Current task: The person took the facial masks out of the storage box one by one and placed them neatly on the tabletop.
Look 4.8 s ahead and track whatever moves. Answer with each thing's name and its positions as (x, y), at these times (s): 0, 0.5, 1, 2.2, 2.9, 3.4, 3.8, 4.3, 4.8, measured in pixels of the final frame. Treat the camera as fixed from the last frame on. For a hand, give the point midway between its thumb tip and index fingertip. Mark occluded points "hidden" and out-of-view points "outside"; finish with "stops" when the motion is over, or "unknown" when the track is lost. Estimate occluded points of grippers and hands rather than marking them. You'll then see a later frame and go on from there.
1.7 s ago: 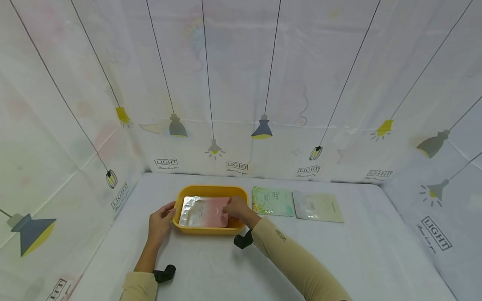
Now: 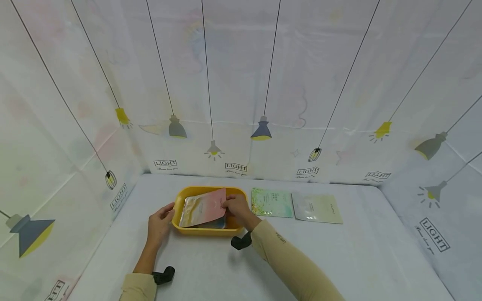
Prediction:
pink and silver facial mask packet: (205, 208) (214, 207) (226, 204) (265, 217) (274, 229) (275, 235) stops
right hand: (228, 202) (238, 199) (250, 197) (292, 212) (300, 224) (300, 230) (302, 232) (305, 226) (295, 209)

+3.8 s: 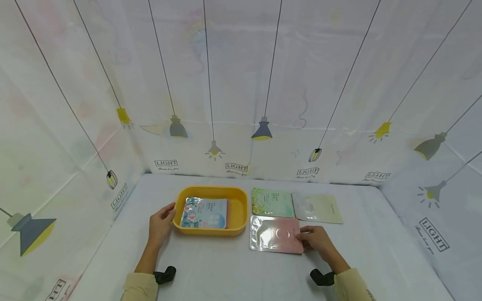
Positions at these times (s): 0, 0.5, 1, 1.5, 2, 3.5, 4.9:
right hand: (302, 232) (306, 226) (296, 209) (282, 198) (268, 194) (231, 204) (224, 207)

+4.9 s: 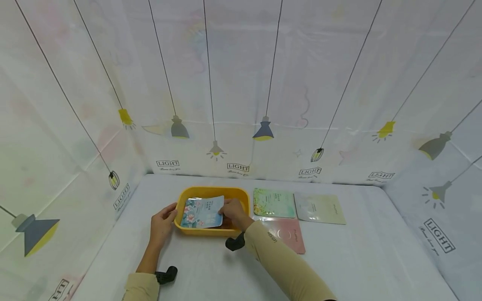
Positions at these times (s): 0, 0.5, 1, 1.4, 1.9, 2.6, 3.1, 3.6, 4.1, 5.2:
blue floral facial mask packet: (203, 212) (205, 211) (207, 210) (216, 208) (224, 207) (239, 207) (251, 209) (266, 214) (283, 218) (323, 236)
right hand: (225, 208) (228, 205) (231, 203) (240, 201) (247, 202) (263, 202) (277, 203) (291, 208) (308, 214) (348, 231)

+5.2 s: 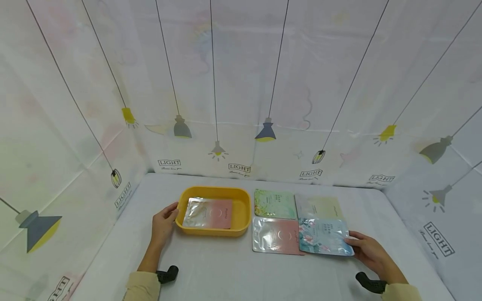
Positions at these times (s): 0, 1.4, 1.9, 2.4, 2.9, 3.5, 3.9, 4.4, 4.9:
right hand: (349, 233) (353, 238) (348, 224) (327, 212) (312, 202) (294, 197) (282, 193) (268, 190) (258, 188)

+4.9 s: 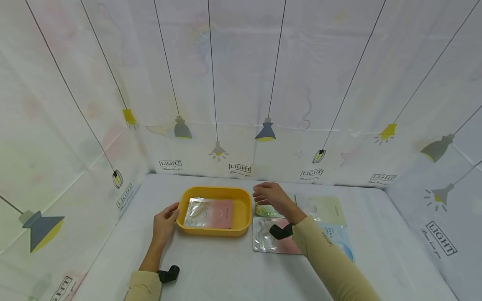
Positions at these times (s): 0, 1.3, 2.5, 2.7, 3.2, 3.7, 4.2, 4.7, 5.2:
pink and silver facial mask packet: (209, 214) (208, 214) (208, 212) (208, 212) (208, 211) (207, 213) (208, 210) (212, 208) (216, 207)
right hand: (259, 188) (233, 201) (234, 207) (232, 207) (231, 203) (232, 210) (231, 203) (235, 200) (240, 199)

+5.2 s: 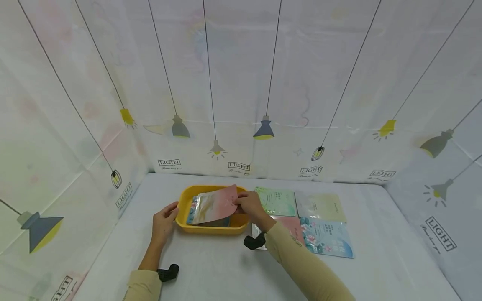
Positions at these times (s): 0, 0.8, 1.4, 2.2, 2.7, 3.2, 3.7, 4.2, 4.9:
pink and silver facial mask packet: (215, 206) (224, 204) (241, 211) (275, 238) (283, 266) (282, 274) stops
right hand: (239, 198) (250, 197) (268, 204) (299, 231) (306, 256) (307, 270) (313, 276) (312, 251) (291, 201)

